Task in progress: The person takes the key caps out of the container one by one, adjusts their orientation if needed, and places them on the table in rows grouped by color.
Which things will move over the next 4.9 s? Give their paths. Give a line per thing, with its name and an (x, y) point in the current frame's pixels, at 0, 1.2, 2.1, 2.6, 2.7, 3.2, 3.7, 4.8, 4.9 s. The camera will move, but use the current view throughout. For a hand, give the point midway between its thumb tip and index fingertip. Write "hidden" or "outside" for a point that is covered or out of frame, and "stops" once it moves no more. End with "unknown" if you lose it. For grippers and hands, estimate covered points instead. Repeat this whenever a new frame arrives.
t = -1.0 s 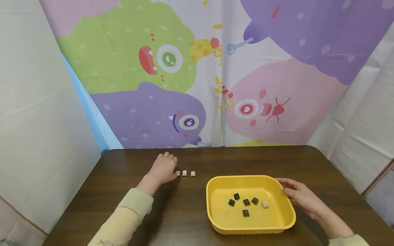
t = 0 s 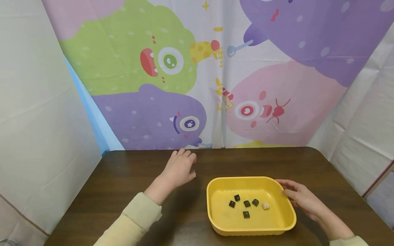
left hand: (192, 166) (224, 173) (248, 184) (258, 189) (259, 190) (261, 198) (259, 204) stops

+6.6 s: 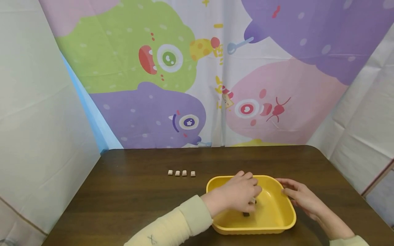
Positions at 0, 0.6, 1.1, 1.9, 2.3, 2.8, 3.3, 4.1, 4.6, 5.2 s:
white key cap: (253, 200) (244, 193) (232, 180) (202, 168) (189, 162) (172, 160) (165, 165) (162, 172) stops
left hand: (248, 198) (240, 191) (227, 179) (200, 167) (187, 161) (171, 160) (165, 164) (163, 169) (163, 169) (166, 165)

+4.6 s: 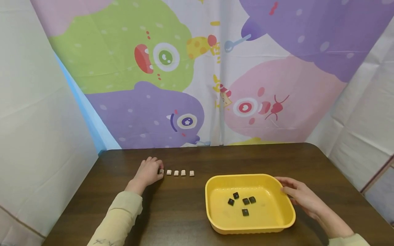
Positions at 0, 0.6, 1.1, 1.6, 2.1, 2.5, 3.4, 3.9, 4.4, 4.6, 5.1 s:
left hand: (162, 169) (164, 165) (174, 165) (188, 167) (202, 174) (213, 179) (233, 194) (239, 203) (241, 207) stops

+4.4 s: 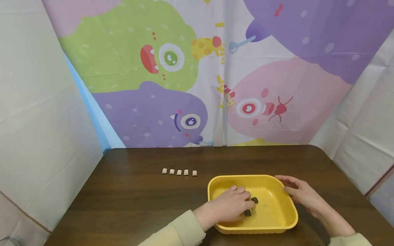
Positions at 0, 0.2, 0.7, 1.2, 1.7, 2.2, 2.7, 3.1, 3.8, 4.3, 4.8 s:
black key cap: (247, 213) (247, 213) (246, 214) (245, 209) (238, 200) (231, 191) (218, 180) (209, 173) (199, 174) (195, 176) (193, 178)
left hand: (244, 207) (243, 209) (242, 209) (240, 205) (233, 196) (226, 188) (214, 178) (206, 171) (195, 172) (192, 175) (190, 176)

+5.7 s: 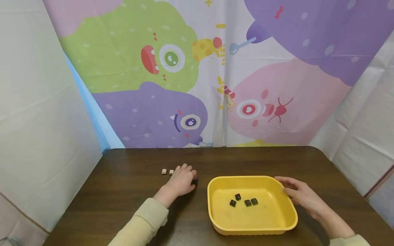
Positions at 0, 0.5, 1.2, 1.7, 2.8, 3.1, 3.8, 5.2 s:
left hand: (193, 180) (192, 180) (193, 179) (194, 180) (202, 171) (211, 176) (226, 188) (232, 201)

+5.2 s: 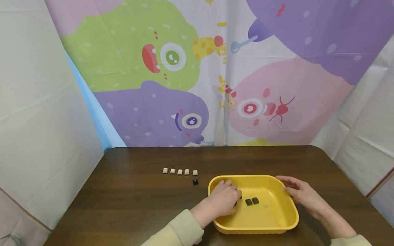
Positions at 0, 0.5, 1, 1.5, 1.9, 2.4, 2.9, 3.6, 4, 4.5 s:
black key cap: (235, 204) (235, 202) (232, 196) (225, 186) (217, 177) (202, 171) (192, 173) (188, 178) stops
left hand: (233, 200) (232, 199) (227, 192) (222, 183) (214, 175) (200, 170) (191, 171) (188, 176) stops

